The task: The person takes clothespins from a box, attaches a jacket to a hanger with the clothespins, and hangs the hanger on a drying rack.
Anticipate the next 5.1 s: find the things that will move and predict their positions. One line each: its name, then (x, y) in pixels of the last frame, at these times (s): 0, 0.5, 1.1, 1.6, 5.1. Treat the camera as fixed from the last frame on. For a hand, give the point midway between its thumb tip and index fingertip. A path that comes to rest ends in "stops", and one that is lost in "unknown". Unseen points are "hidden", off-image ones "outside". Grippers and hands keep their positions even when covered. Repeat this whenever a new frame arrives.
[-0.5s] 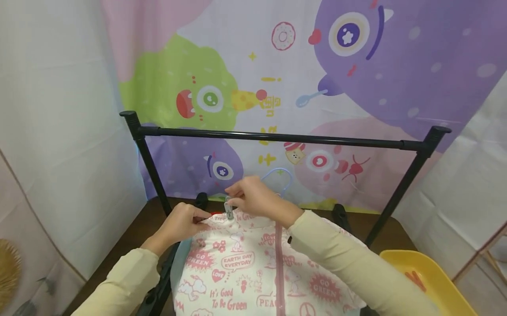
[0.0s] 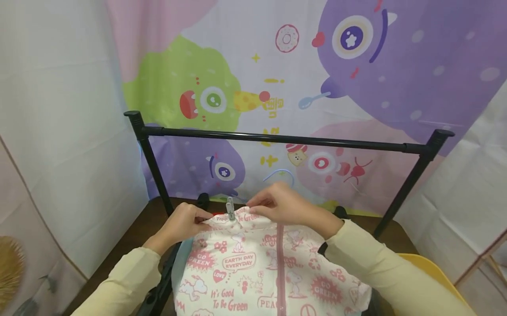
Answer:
light blue hanger: (288, 182) (281, 200) stops
right hand: (248, 207) (280, 213) (316, 217) (345, 230) unknown

